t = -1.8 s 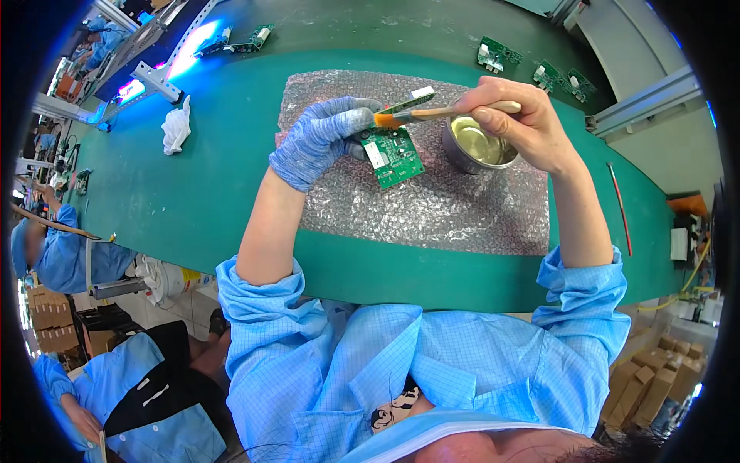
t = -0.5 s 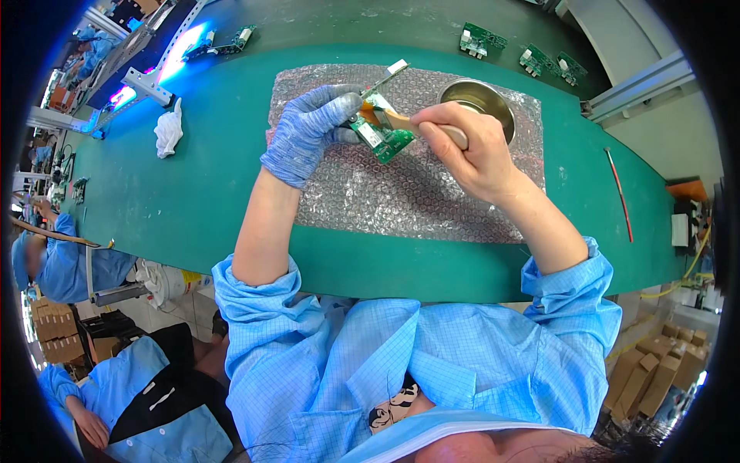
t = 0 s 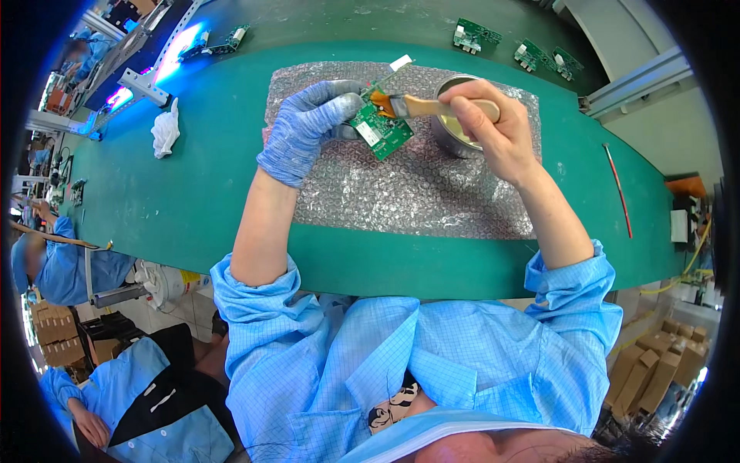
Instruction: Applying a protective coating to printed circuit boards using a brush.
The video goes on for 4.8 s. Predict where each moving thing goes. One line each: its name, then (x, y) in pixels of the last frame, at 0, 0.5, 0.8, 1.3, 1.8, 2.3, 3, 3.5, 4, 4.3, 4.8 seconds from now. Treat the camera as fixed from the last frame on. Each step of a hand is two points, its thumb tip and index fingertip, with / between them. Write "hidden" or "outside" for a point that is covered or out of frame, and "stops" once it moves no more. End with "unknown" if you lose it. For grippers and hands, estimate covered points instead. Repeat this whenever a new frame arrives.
wooden brush with orange bristles: (425, 108) (430, 114) (432, 93) (486, 102) (553, 124) (556, 136) (505, 120) (536, 119) (477, 91) (415, 95) (438, 134)
green circuit board: (380, 125) (371, 96) (360, 90) (342, 67) (255, 19) stops
green circuit board: (474, 36) (474, 36) (474, 36) (474, 36) (474, 36) (488, 13) (413, 51) (404, 106) (388, 117) (373, 132) (361, 115)
left hand: (349, 99)/(355, 89) (340, 87)/(337, 77) (330, 84)/(326, 74) (306, 57)/(305, 54) (282, 29)/(278, 25) (457, 27)/(452, 13) (322, 65)/(327, 63) (320, 83)/(338, 85) (331, 88)/(347, 86) (340, 96)/(357, 93) (340, 92)/(350, 88)
right hand: (462, 104)/(448, 101) (456, 111)/(446, 108) (461, 95)/(450, 96) (529, 110)/(516, 105) (586, 140)/(576, 134) (584, 149)/(574, 144) (524, 118)/(513, 116) (558, 112)/(548, 113) (519, 93)/(504, 89) (449, 93)/(437, 88) (463, 120)/(455, 120)

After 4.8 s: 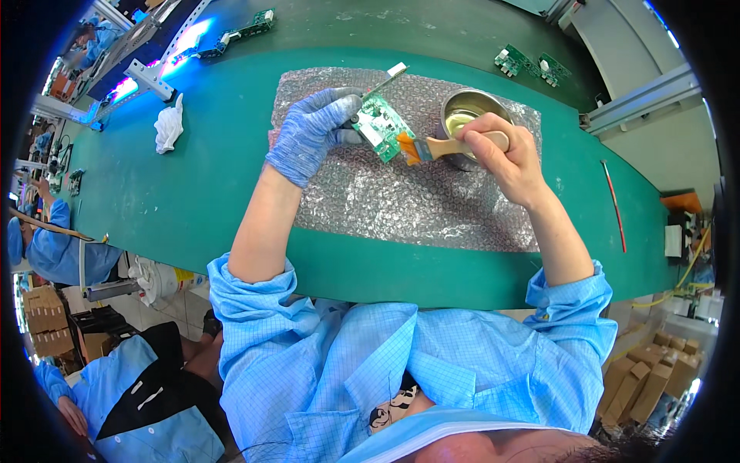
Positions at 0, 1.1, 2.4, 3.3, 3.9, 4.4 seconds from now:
wooden brush with orange bristles: (445, 147) (440, 146) (564, 141) (571, 155) (527, 136) (514, 136)
green circuit board: (383, 127) (385, 128) (313, 42) (276, 25) stops
green circuit board: (512, 61) (512, 61) (512, 61) (497, 48) outside (357, 94)
left hand: (349, 99)/(359, 96) (356, 105)/(360, 95) (295, 38)/(288, 40) (484, 48)/(487, 36) outside/(294, 1) (309, 95)/(318, 82)
right hand: (471, 135)/(462, 134) (466, 133)/(456, 135) (590, 156)/(582, 150) (595, 172)/(586, 167) (558, 135)/(546, 134) (532, 129)/(522, 131)

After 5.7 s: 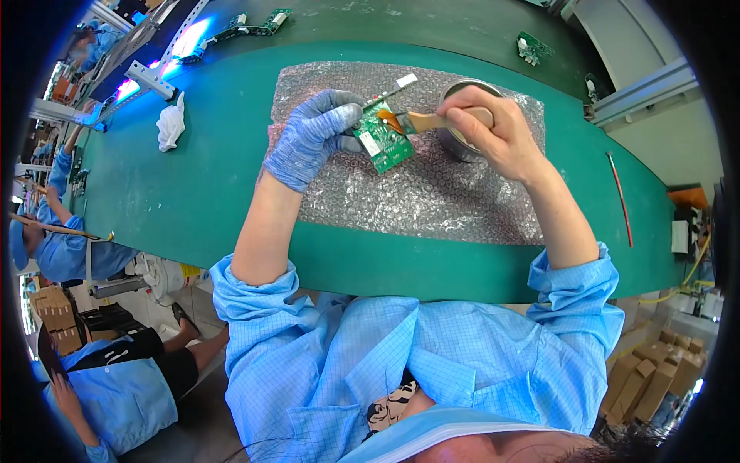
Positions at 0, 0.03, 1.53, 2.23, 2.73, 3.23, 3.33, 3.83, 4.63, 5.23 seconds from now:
wooden brush with orange bristles: (428, 122) (430, 129) (441, 117) (439, 133) (569, 138) (586, 145) (585, 146) (578, 147) stops
green circuit board: (384, 139) (382, 136) (374, 112) (368, 98) (315, 37) (293, 15) stops
green circuit board: (531, 49) (531, 49) (531, 49) (531, 49) (531, 49) (531, 49) (531, 49) (531, 49) (467, 6) (356, 25)
left hand: (350, 109)/(357, 103) (348, 107)/(355, 101) (341, 101)/(344, 93) (337, 95)/(335, 88) (294, 26)/(290, 30) (439, 23)/(435, 14) (480, 36)/(477, 22) (462, 32)/(467, 27) (422, 10)/(429, 4) (329, 23)/(310, 29)
right hand: (450, 120)/(444, 117) (454, 124)/(448, 121) (468, 120)/(456, 120) (470, 122)/(461, 127) (595, 153)/(586, 147) (610, 163)/(602, 156) (608, 164)/(600, 157) stops

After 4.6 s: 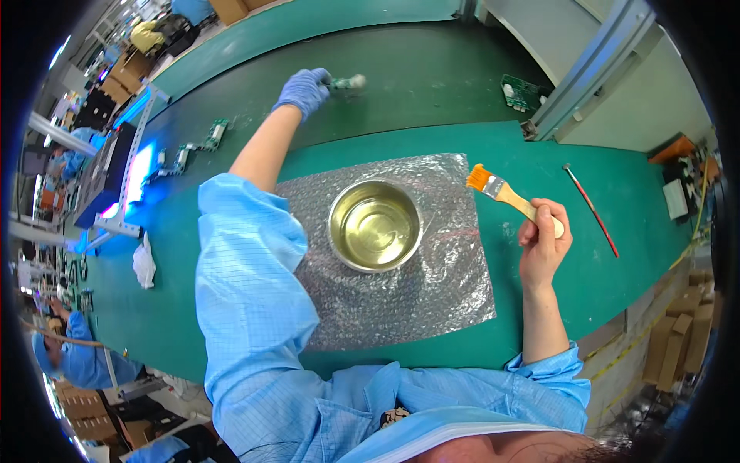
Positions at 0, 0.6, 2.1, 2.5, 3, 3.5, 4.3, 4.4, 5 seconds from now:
wooden brush with orange bristles: (512, 198) (513, 198) (405, 217) (287, 267) (317, 286) (278, 279) (303, 246) (303, 256) (323, 248)
green circuit board: (340, 83) (259, 140) (277, 260) (294, 280) (279, 262) (289, 265) (271, 235) (268, 231) (264, 210)
left hand: (320, 90)/(327, 78) (243, 135)/(233, 142) (230, 250)/(247, 233) (248, 259)/(267, 241) (241, 256)/(253, 240) (245, 258)/(255, 242) (234, 253)/(235, 238) (232, 252)/(231, 238) (223, 233)/(221, 221)
right hand: (545, 207)/(532, 205) (547, 209)/(537, 203) (433, 214)/(430, 204) (310, 270)/(307, 253) (329, 276)/(330, 268) (291, 277)/(293, 266) (324, 248)/(323, 242) (321, 251)/(320, 247) (352, 235)/(347, 235)

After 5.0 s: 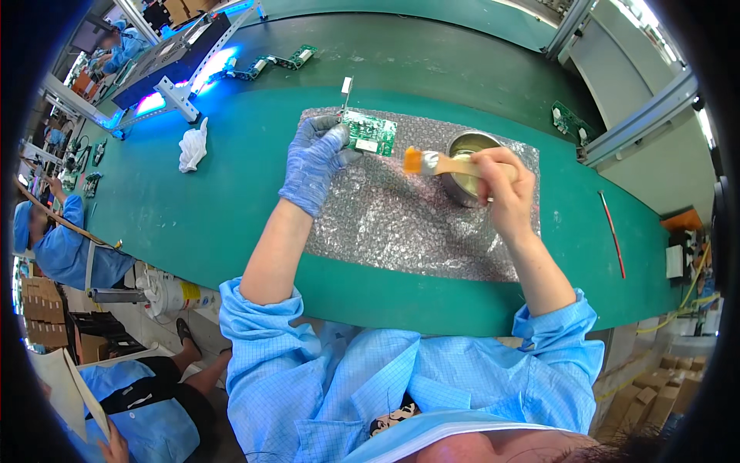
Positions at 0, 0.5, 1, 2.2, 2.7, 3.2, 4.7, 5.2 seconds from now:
wooden brush with orange bristles: (453, 166) (553, 171) (547, 163) (542, 148) (542, 149) stops
green circuit board: (368, 133) (352, 72) (333, 62) stops
left hand: (342, 127)/(337, 120) (333, 71)/(327, 76) (247, 134)/(242, 132) (187, 204)/(176, 206) stops
right hand: (487, 160)/(476, 162) (578, 182)/(570, 177) (566, 181)/(560, 173) (566, 170)/(565, 179) (566, 169)/(566, 179) (568, 172)/(567, 181) stops

